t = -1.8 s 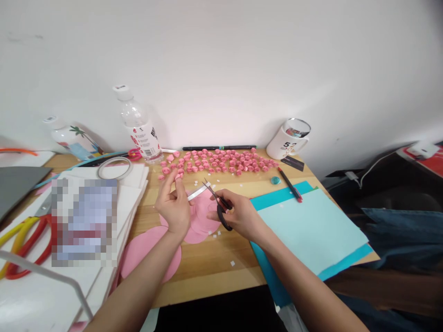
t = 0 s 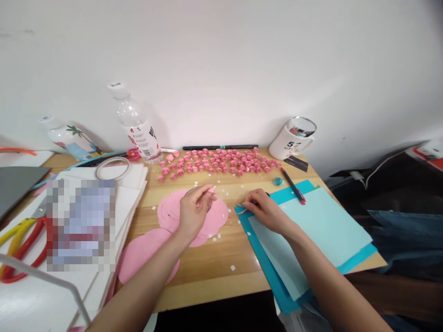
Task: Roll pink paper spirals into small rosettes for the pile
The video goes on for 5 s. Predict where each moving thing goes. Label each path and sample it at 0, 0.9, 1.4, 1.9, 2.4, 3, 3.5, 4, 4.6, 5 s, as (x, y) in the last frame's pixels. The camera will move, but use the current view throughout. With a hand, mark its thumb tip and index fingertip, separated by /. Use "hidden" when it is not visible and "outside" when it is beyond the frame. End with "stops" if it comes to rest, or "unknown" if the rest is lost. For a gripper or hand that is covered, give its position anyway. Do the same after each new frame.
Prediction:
black-handled scissors: (264, 211) (266, 196) stops
thin roll of double-sided tape: (204, 202) (198, 193) (197, 192) (197, 193) (201, 197) (200, 196) (201, 197) (203, 200) (201, 197) (200, 195)
right hand: (246, 202)/(248, 208) (220, 194)/(223, 201) (217, 193)/(224, 191) (220, 191)/(223, 185) (220, 190)/(221, 193) (218, 193)/(217, 197) (218, 194)/(216, 196) (224, 192)/(223, 195) (225, 191)/(220, 191) (225, 193)/(218, 194)

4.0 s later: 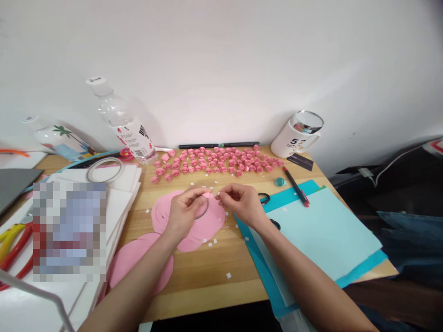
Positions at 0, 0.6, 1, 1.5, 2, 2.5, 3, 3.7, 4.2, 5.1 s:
thin roll of double-sided tape: (197, 205) (195, 202) (193, 200) (191, 197) (194, 203) (191, 198) stops
left hand: (210, 196)/(210, 192) (207, 195)/(208, 192) (208, 197)/(210, 193) (212, 200)/(214, 194) (211, 197)/(211, 190) (212, 198)/(212, 192) (212, 198)/(214, 191) (214, 197)/(218, 193) (214, 198)/(217, 198) (213, 195)/(211, 199)
right hand: (219, 196)/(219, 199) (220, 196)/(214, 195) (220, 197)/(212, 199) (219, 197)/(214, 198) (215, 199)/(208, 196) (215, 198)/(209, 197) (216, 195)/(212, 194) (215, 194)/(212, 194) (214, 198)/(211, 195) (212, 201)/(207, 200)

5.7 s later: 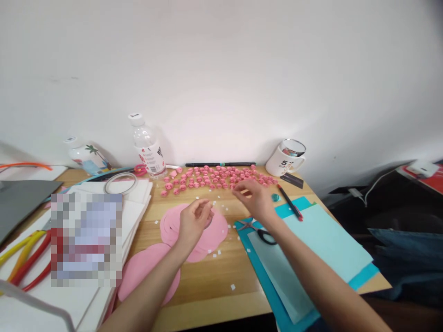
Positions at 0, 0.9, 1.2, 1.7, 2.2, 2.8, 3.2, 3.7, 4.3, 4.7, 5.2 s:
thin roll of double-sided tape: (203, 214) (201, 213) (202, 216) (199, 214) (180, 203) (178, 208) stops
small pink paper rosette: (235, 190) (243, 162) hidden hidden hidden hidden hidden hidden hidden hidden hidden
left hand: (212, 204)/(212, 203) (207, 208)/(213, 205) (202, 206)/(206, 200) (216, 223)/(216, 205) (194, 208)/(196, 193) (212, 206)/(212, 209) (211, 208)/(207, 199) (202, 208)/(205, 201) stops
right hand: (234, 189)/(233, 191) (243, 162)/(245, 164) (246, 181)/(244, 179) (262, 226)/(250, 225) (222, 225)/(225, 219) (224, 222)/(225, 217) (225, 214)/(224, 214) (234, 245)/(229, 247) (231, 241)/(224, 243) (212, 276)/(198, 271) outside

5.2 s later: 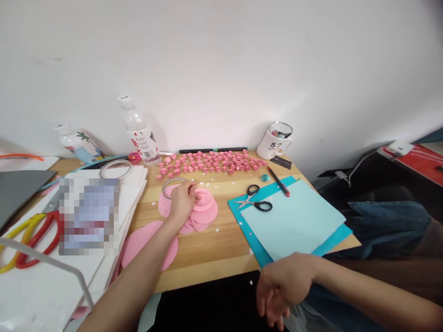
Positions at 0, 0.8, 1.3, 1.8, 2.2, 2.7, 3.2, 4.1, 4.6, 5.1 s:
right hand: (268, 322)/(269, 321) (211, 194)/(221, 181) (190, 191)/(185, 189) (204, 187)/(202, 186) (204, 190)/(205, 191) (215, 188)/(218, 178) (224, 188)/(217, 186) (216, 204)/(209, 200) (220, 209)/(210, 202) (252, 289)/(240, 277)

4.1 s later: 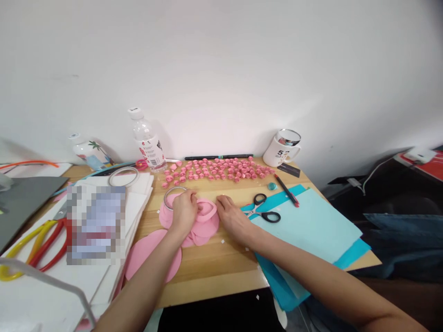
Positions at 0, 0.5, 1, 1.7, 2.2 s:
right hand: (222, 213)/(215, 209) (226, 219)/(215, 211) (261, 309)/(247, 294) (287, 294)/(269, 283) (295, 289)/(267, 262)

